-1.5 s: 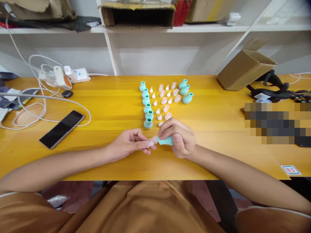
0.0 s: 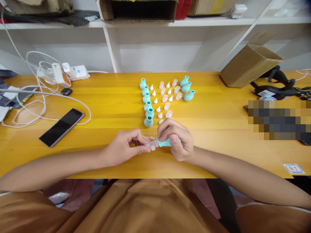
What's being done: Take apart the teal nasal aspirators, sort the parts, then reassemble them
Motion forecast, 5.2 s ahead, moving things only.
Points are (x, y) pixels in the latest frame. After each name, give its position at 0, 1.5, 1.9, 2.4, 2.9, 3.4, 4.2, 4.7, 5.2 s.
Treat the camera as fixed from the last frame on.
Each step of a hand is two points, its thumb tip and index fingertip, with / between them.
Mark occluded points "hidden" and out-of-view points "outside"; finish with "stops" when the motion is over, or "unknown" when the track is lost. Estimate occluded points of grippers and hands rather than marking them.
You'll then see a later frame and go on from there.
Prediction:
teal nasal aspirator: (160, 143) (127, 105) (111, 73) (116, 78) (113, 77) (112, 76) (114, 77) stops
left hand: (152, 150)/(145, 147) (127, 99)/(122, 92) (110, 64)/(107, 64) (119, 82)/(116, 79) (116, 82)/(112, 81) (116, 81)/(111, 79) (108, 65)/(106, 66) (150, 111)/(151, 115) (136, 146)/(136, 140)
right hand: (170, 137)/(161, 143) (172, 124)/(160, 121) (168, 124)/(158, 124) (164, 124)/(157, 125) (160, 124)/(155, 125) (161, 123)/(156, 125) (178, 100)/(168, 98) (174, 101)/(168, 101) (174, 104)/(169, 106)

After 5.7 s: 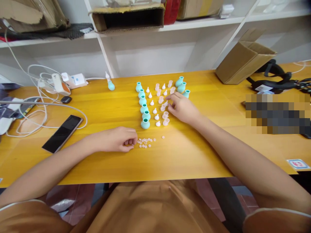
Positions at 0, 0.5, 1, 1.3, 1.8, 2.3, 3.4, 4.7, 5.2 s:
white nozzle tip: (166, 104) (168, 105) (163, 104) (145, 129) (144, 135) (143, 136) (143, 138) (132, 155) (125, 149)
small clear ring: (133, 144) (133, 145) (136, 143) (137, 137) (140, 138) (142, 138) hidden hidden hidden
left hand: (130, 146)/(132, 147) (124, 146)/(130, 149) (131, 147)/(133, 147) (139, 142)/(135, 136) (142, 142)/(138, 138) (141, 140)/(140, 138) (147, 141)/(140, 138) (129, 155)/(131, 155) (123, 150)/(124, 148)
right hand: (169, 106)/(164, 101) (169, 108)/(166, 107) (163, 108)/(163, 104) (151, 133)/(149, 126) (148, 140)/(147, 133) (146, 142)/(146, 135) (146, 142)/(145, 137) (177, 100)/(172, 95) (175, 100)/(173, 95)

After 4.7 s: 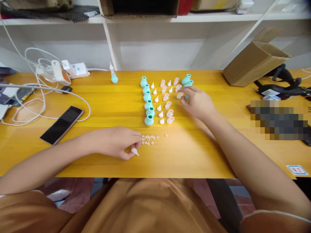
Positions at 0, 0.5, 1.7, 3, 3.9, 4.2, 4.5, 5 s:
white nozzle tip: (135, 151) (128, 145) hidden (129, 147) stops
clear pinkish aspirator chamber: (180, 95) (180, 96) (146, 132) (152, 126) (149, 132) (149, 134) stops
small clear ring: hidden (138, 137) hidden (139, 134) (146, 134) (146, 137) stops
left hand: (131, 151)/(133, 151) (125, 145)/(126, 144) (145, 136)/(147, 132) (136, 136)/(138, 135) (146, 135)/(145, 135) (146, 138)/(145, 137) stops
right hand: (183, 98)/(177, 93) (181, 98)/(179, 93) (151, 133)/(152, 129) (151, 129)/(149, 122) (148, 139)/(146, 133) (148, 141)/(145, 136) stops

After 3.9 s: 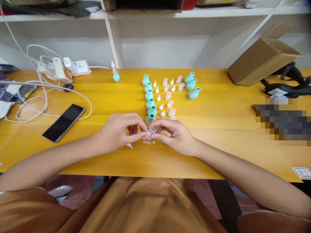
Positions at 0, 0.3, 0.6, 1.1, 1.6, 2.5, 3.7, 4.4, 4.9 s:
white nozzle tip: (130, 146) (130, 146) (130, 146) (130, 146) (130, 146) (129, 144) (146, 148) (147, 148) (146, 138)
clear pinkish aspirator chamber: (151, 131) (151, 133) (151, 134) (150, 134) (151, 134) (150, 133) hidden hidden (151, 138)
left hand: (148, 134)/(147, 134) (148, 137)/(146, 136) (147, 138)/(146, 137) (146, 137)/(145, 138) (147, 137)/(146, 137) (126, 149)/(133, 144) (147, 150)/(149, 151) (147, 150)/(148, 152) (145, 140)/(147, 138)
right hand: (150, 138)/(148, 132) (149, 140)/(147, 135) (149, 140)/(147, 137) (149, 140)/(148, 136) (150, 140)/(148, 135) (149, 138)/(147, 131) (144, 154)/(151, 153) (145, 154)/(149, 153) (148, 144)/(150, 142)

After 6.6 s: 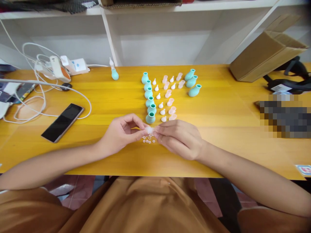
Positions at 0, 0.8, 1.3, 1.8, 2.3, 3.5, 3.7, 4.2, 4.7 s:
white nozzle tip: (148, 130) (147, 133) (147, 132) (150, 129) (171, 109) (193, 82) (203, 77) (170, 126) (176, 110)
clear pinkish aspirator chamber: (153, 131) (151, 133) (151, 133) (156, 123) (162, 113) (183, 83) (193, 77) (161, 135) (165, 116)
teal aspirator bulb: (194, 91) (194, 91) (194, 91) (194, 91) (194, 91) (191, 91) (192, 92) (159, 142) (143, 129)
left hand: (150, 132)/(141, 131) (145, 137)/(143, 137) (148, 135)/(145, 132) (148, 135)/(144, 126) (135, 126)/(140, 124) (137, 125)/(142, 126) (136, 126)/(141, 127) (157, 151)/(153, 137) (145, 135)/(145, 126)
right hand: (159, 137)/(154, 143) (156, 139)/(153, 140) (154, 138)/(152, 140) (155, 131)/(150, 128) (162, 116)/(164, 104) (187, 81)/(190, 79) (195, 78)/(198, 73) (168, 136)/(164, 123) (170, 118)/(169, 107)

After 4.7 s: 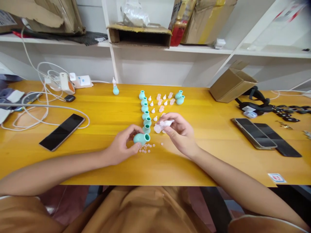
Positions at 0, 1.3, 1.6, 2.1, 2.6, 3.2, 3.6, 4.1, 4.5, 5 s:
white nozzle tip: (168, 123) (163, 131) (164, 131) (164, 133) (163, 132) (162, 134) (161, 134) (160, 134) (162, 131) (160, 134)
clear pinkish aspirator chamber: (159, 127) (155, 130) (155, 131) (155, 133) (155, 133) (155, 135) (154, 135) (153, 135) (155, 132) (155, 136)
left hand: (142, 144)/(143, 136) (142, 138)/(142, 130) (142, 138)/(142, 131) (143, 134)/(140, 136) (146, 143)/(142, 133) (145, 146)/(143, 134) (144, 146)/(140, 135) (145, 148)/(142, 136) (145, 145)/(140, 133) (147, 150)/(142, 136)
right hand: (164, 129)/(162, 120) (155, 134)/(157, 128) (155, 134)/(156, 129) (158, 137)/(158, 135) (156, 136)/(156, 132) (155, 138)/(154, 132) (153, 137)/(153, 132) (153, 138)/(152, 133) (156, 136)/(154, 129) (160, 126)/(161, 139)

